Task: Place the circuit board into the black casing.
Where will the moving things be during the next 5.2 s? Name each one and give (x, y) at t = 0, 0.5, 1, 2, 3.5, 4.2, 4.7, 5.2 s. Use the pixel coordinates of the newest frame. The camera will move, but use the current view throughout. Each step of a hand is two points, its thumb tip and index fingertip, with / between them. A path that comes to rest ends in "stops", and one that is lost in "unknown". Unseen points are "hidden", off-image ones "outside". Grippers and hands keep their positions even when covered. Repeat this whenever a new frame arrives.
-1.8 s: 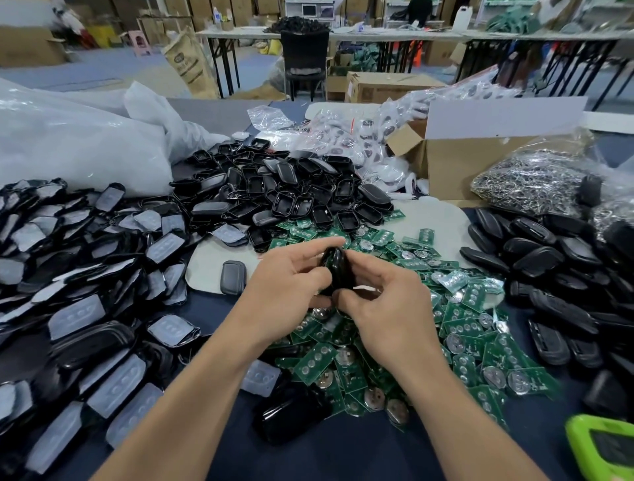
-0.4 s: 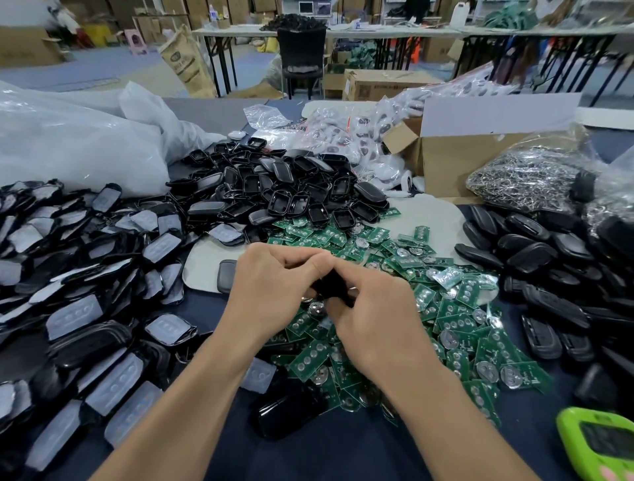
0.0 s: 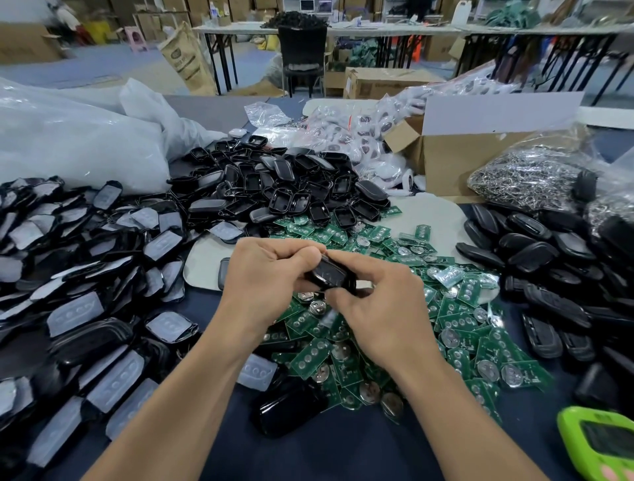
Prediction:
assembled black key fob: (330, 274) (338, 274) (336, 266) (340, 266) (331, 258) (326, 275) hidden hidden
left hand: (315, 251)/(330, 247) (319, 252)/(334, 247) (331, 261)/(339, 249) (341, 272)/(352, 248) (344, 263)/(349, 249) (348, 276)/(348, 262) (208, 256)/(228, 224) (211, 262)/(212, 220)
right hand: (330, 293)/(319, 250) (335, 287)/(320, 243) (342, 267)/(334, 248) (343, 274)/(346, 247) (345, 264)/(343, 243) (345, 285)/(337, 277) (352, 256)/(340, 233) (301, 229)/(296, 217)

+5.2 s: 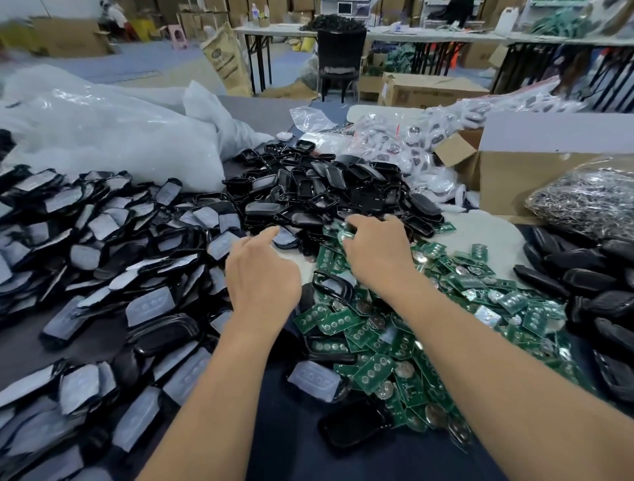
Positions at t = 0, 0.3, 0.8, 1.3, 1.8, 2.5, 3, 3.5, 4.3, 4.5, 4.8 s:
black casing shell: hidden (396, 265) (415, 294) (386, 275) (388, 278) (386, 291) (388, 293) (387, 284) (401, 279) (404, 281) (402, 275)
green circuit board: hidden hidden (412, 261) (403, 267) (443, 253) (418, 266) (423, 277) (400, 271) (405, 265) stops
left hand: (270, 266)/(271, 224) (291, 249)/(298, 220) (405, 283)/(413, 259) (373, 273)/(392, 254) (374, 268)/(387, 251) (378, 264)/(400, 256) (384, 267)/(396, 256) (370, 265)/(384, 252) (388, 269)/(392, 246) (393, 271)/(398, 246) (389, 270)/(392, 246)
right hand: (355, 239)/(348, 226) (375, 267)/(370, 251) (410, 268)/(397, 276) (398, 280)/(393, 273) (437, 258)/(426, 266) (410, 272)/(413, 277) (412, 293)/(413, 283) (403, 284)/(413, 271) (409, 274)/(420, 275) (412, 276)/(424, 276) (413, 275)/(425, 272)

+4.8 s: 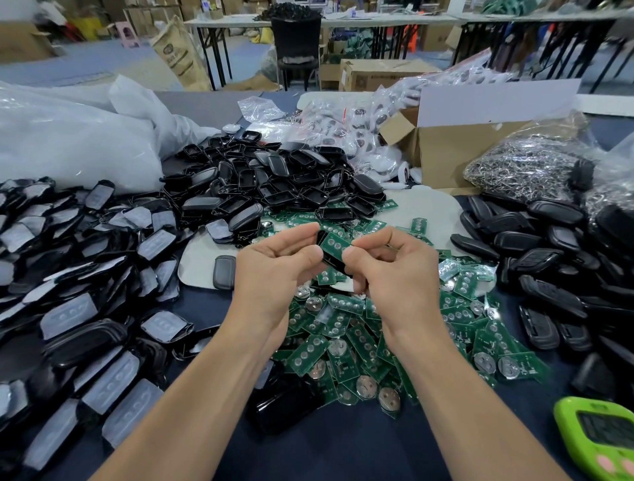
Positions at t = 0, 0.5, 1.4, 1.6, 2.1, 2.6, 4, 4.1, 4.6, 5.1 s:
left hand: (322, 251)/(319, 225) (328, 254)/(332, 232) (321, 253)/(317, 237) (322, 257)/(323, 236) (322, 242)/(331, 234) (325, 245)/(327, 240) (334, 254)/(323, 247) stops
right hand: (344, 252)/(352, 248) (344, 257)/(349, 255) (335, 253)/(338, 241) (345, 258)/(343, 242) (349, 253)/(338, 242) (347, 256)/(333, 237) (350, 251)/(355, 234) (352, 248)/(355, 227) (345, 251)/(345, 223) (344, 253)/(350, 250)

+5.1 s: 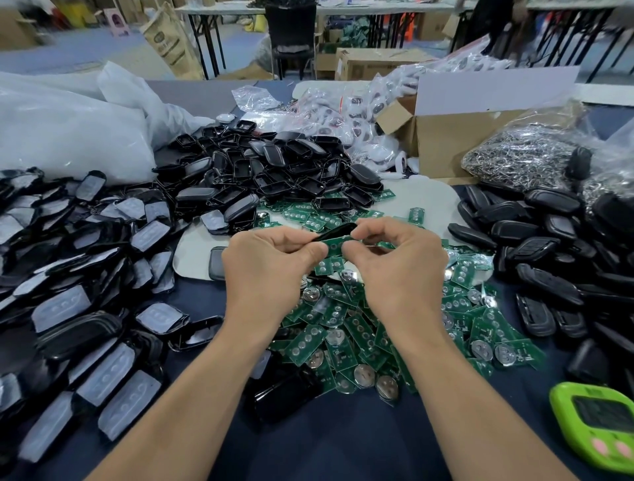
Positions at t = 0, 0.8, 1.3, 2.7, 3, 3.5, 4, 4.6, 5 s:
black casing shell: (335, 237) (335, 240) (336, 243) (336, 249) (340, 251) (342, 253) (341, 255) (339, 246) (334, 244)
green circuit board: (336, 245) (337, 246) (337, 246) (346, 240) (340, 244) (343, 246) (340, 252) (362, 223) (370, 220)
left hand: (327, 245)/(316, 237) (329, 245)/(319, 242) (328, 245)/(320, 240) (315, 242)/(320, 234) (319, 243)/(322, 235) (323, 246)/(330, 240) (321, 249)/(324, 240) (308, 240)/(316, 235) (303, 236)/(311, 231)
right hand: (341, 243)/(347, 240) (342, 245)/(349, 228) (344, 244)/(351, 235) (357, 238)/(361, 236) (351, 235)/(355, 232) (355, 236)/(357, 240) (348, 241)/(354, 247) (370, 232)/(373, 227) (371, 227)/(375, 222)

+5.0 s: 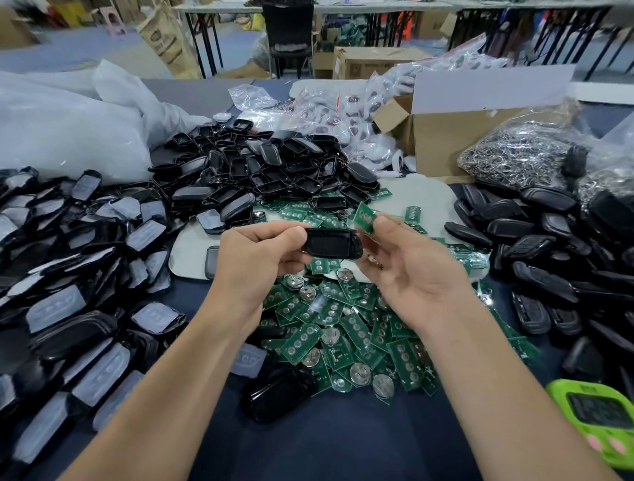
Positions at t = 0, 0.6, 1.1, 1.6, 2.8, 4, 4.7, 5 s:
black casing shell: (330, 243) (345, 241) (335, 224) (331, 238) (339, 247) (304, 237) (140, 200) (118, 193)
green circuit board: (366, 218) (353, 233) (342, 229) (336, 243) (342, 248) (307, 237) (135, 195) (113, 184)
black cover with gray button pad: (157, 318) (157, 318) (157, 318) (157, 318) (157, 318) (157, 318) (167, 309) (172, 305)
left hand: (299, 235)/(307, 230) (336, 245)/(325, 222) (319, 244)/(338, 223) (309, 241)/(325, 221) (315, 247)/(332, 234) (306, 242)/(320, 219) (148, 204)/(149, 210) (128, 196)/(129, 198)
right hand: (367, 225)/(371, 220) (366, 237)/(368, 233) (362, 227)/(359, 226) (350, 236)/(346, 228) (357, 238)/(355, 233) (333, 248)/(328, 240) (209, 329)/(199, 321) (179, 322)/(171, 300)

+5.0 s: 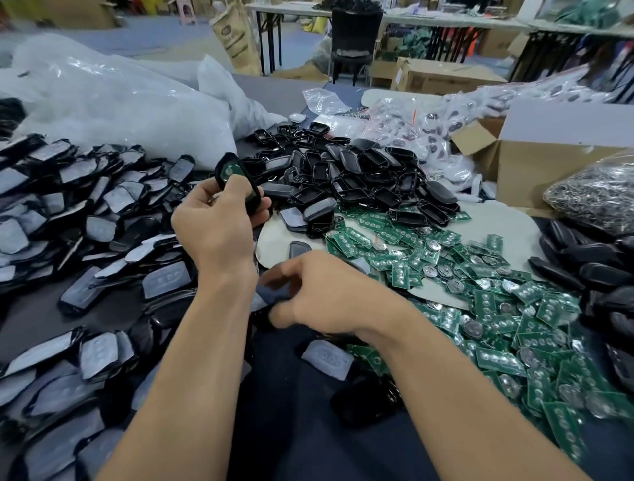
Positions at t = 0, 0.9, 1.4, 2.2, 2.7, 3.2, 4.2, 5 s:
black casing shell: (238, 184) (363, 237) (378, 251) (384, 247) (419, 258) (419, 266) (391, 261) (393, 253)
green circuit board: (235, 177) (364, 237) (379, 251) (386, 242) (421, 255) (410, 258) (389, 264) (394, 253)
black cover with gray button pad: (269, 296) (413, 288) (427, 284) (454, 257) (447, 256) (433, 264) (471, 254) (433, 283)
left hand: (245, 189)/(245, 190) (381, 256)/(377, 248) (398, 274)/(400, 276) (382, 252)/(401, 248) (417, 263)/(450, 252) (405, 256)/(441, 248) (406, 255)/(412, 255) (430, 268)/(421, 237)
right hand: (273, 313)/(264, 290) (406, 299)/(396, 293) (423, 286)/(420, 261) (445, 261)/(432, 255) (415, 271)/(427, 253) (409, 268)/(429, 261) (456, 274)/(456, 239) (426, 273)/(424, 269)

